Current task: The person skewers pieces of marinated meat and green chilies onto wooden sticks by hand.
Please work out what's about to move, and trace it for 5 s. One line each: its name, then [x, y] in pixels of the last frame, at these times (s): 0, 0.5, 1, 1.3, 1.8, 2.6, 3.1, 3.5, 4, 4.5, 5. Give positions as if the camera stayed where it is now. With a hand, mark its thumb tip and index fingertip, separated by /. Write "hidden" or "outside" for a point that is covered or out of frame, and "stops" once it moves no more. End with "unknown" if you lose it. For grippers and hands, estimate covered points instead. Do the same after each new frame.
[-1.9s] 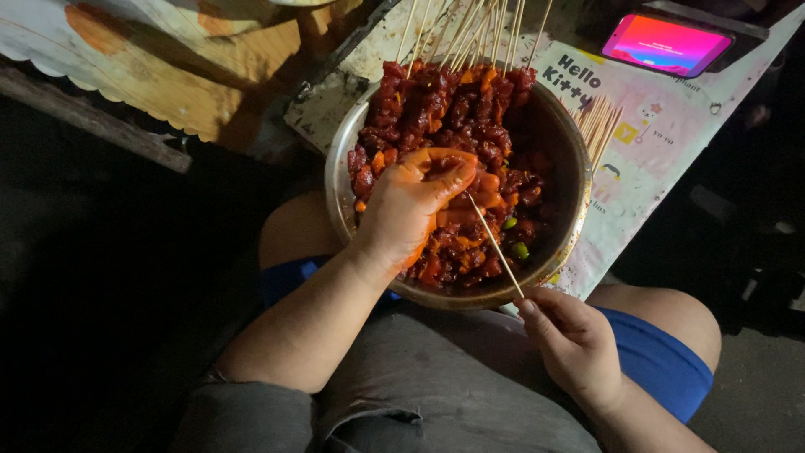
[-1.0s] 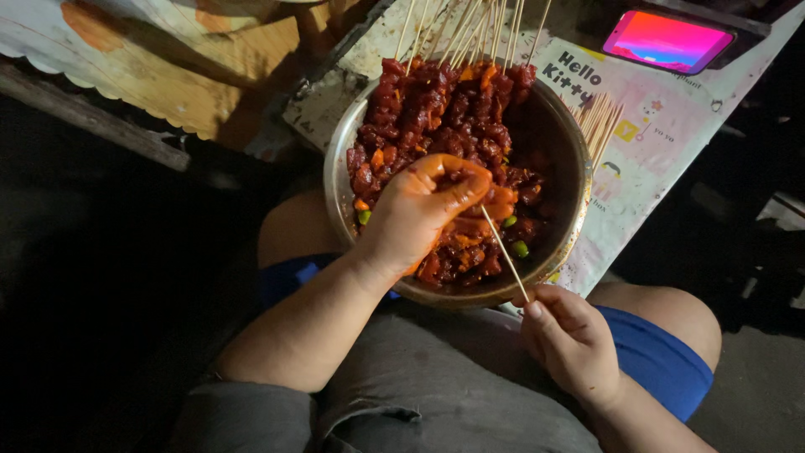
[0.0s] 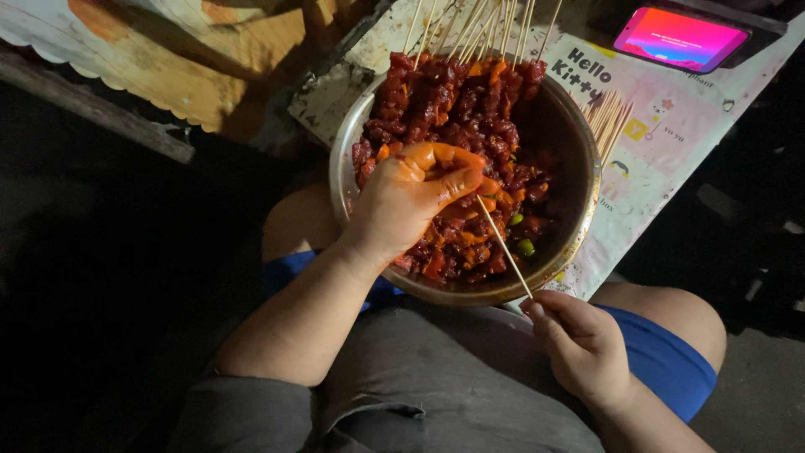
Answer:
wooden skewer: [507, 252] [499, 255] [500, 254] [512, 249] [508, 250] [519, 240] [535, 229] [549, 225] [545, 228] [542, 230] [514, 238]
marinated meat piece: [468, 184] [462, 191] [470, 203] [476, 197] [490, 209] [528, 257] [537, 244] [551, 242] [547, 245] [545, 247] [521, 257]
left hand: [468, 173]/[480, 168] [471, 191]/[480, 180] [485, 208]/[483, 196] [466, 171]/[477, 173] [494, 199]/[500, 200] [546, 268]/[547, 263] [491, 200]/[496, 176] [465, 209]/[458, 202] [464, 232]/[449, 217] [455, 221]/[455, 212] [445, 159]/[467, 148]
right hand: [539, 313]/[527, 303] [535, 316]/[524, 313] [533, 313]/[527, 305] [543, 309]/[534, 300] [536, 313]/[529, 303] [546, 312]/[535, 305] [554, 300]/[542, 289] [567, 301]/[552, 292] [564, 305]/[548, 295] [562, 305]/[546, 295] [547, 311]/[535, 300]

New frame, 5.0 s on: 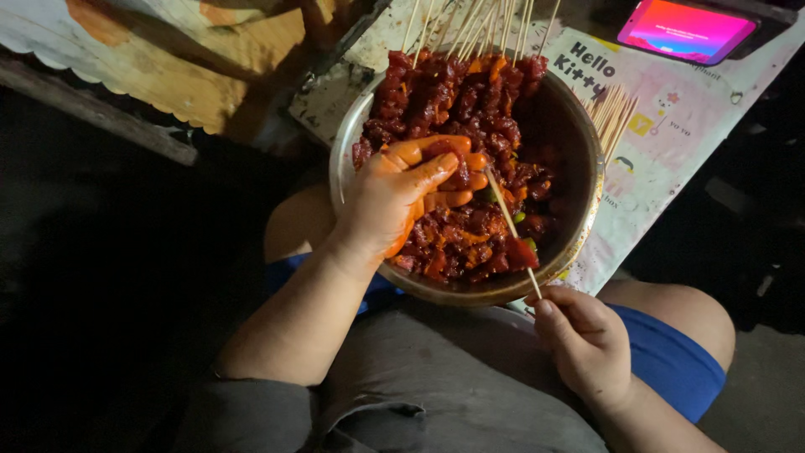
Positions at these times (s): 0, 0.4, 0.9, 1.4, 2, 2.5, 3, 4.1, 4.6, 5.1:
wooden skewer: [514, 235] [499, 246] [500, 249] [502, 249] [513, 245] [513, 250] [524, 244] [539, 233] [506, 244] [501, 245]
marinated meat piece: [522, 254] [507, 259] [507, 263] [511, 264] [519, 260] [518, 263] [529, 259] [544, 252] [513, 260] [508, 261]
marinated meat piece: [453, 164] [450, 174] [457, 186] [465, 201] [493, 200] [501, 209] [520, 232] [537, 224] [501, 234] [496, 236]
marinated meat piece: hidden hidden hidden hidden hidden hidden hidden [457, 183] [459, 158] [463, 168]
left hand: [442, 156]/[465, 144] [446, 156]/[462, 145] [462, 183]/[469, 174] [475, 201]/[485, 193] [476, 187]/[487, 183] [497, 195]/[508, 193] [489, 199]/[505, 176] [468, 200]/[471, 197] [444, 152]/[467, 149] [453, 155]/[479, 156]

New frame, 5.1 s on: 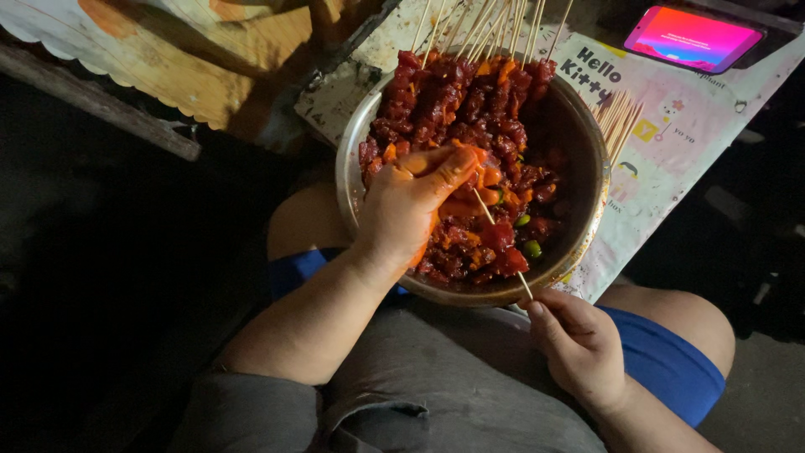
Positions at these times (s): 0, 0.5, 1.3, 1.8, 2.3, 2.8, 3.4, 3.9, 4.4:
wooden skewer: [504, 244] [510, 244] [517, 241] [519, 243] [519, 247] [533, 230] [526, 231] [517, 241] [517, 241]
marinated meat piece: [512, 260] [516, 261] [523, 259] [525, 262] [525, 265] [536, 248] [535, 258] [524, 263] [523, 266]
marinated meat piece: [499, 235] [507, 236] [514, 234] [515, 239] [516, 243] [531, 222] [520, 216] [510, 226] [512, 235]
marinated meat piece: [470, 166] [488, 175] [502, 179] [513, 193] [519, 211] [524, 191] [515, 185] [506, 198] [512, 211]
left hand: [462, 153]/[487, 155] [476, 170]/[506, 174] [468, 164]/[510, 166] [502, 183]/[531, 195] [511, 195]/[542, 217] [534, 218]/[552, 210] [556, 253]/[563, 258] [498, 180]/[527, 194] [505, 194]/[533, 211]

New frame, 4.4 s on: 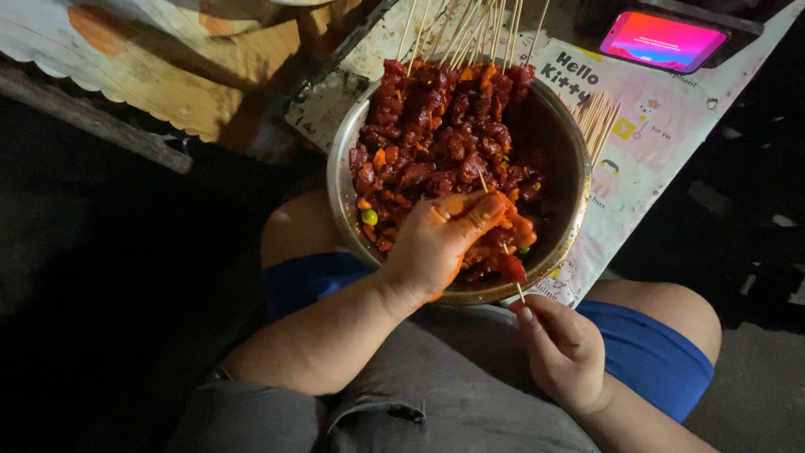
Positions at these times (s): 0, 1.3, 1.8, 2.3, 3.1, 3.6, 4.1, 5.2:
wooden skewer: [504, 243] [532, 228] [532, 224] [538, 228] [493, 240] [487, 241] [493, 239] [503, 247]
marinated meat piece: [511, 268] [535, 253] [536, 252] [542, 254] [502, 264] [498, 266] [504, 265] [509, 275]
marinated meat piece: [499, 238] [528, 222] [528, 220] [535, 222] [490, 235] [486, 239] [491, 240] [501, 252]
marinated meat piece: [497, 214] [523, 194] [524, 191] [528, 192] [478, 210] [473, 215] [478, 217] [495, 233]
marinated meat piece: hidden hidden hidden [459, 209] [426, 165] [426, 170] [444, 175] [466, 201]
left hand: [488, 197]/[517, 213] [466, 177]/[467, 162] [490, 241]/[459, 228] [478, 206]/[469, 194] [433, 157]/[447, 143] [443, 166]/[457, 153] [450, 182]/[471, 164] [480, 201]/[488, 198]
right hand: [527, 316]/[521, 302] [551, 303]/[538, 293] [552, 301]/[539, 292] [556, 302]/[545, 294] [527, 309]/[517, 298] [521, 310]/[512, 295] [528, 310]/[520, 295] [528, 317]/[519, 307]

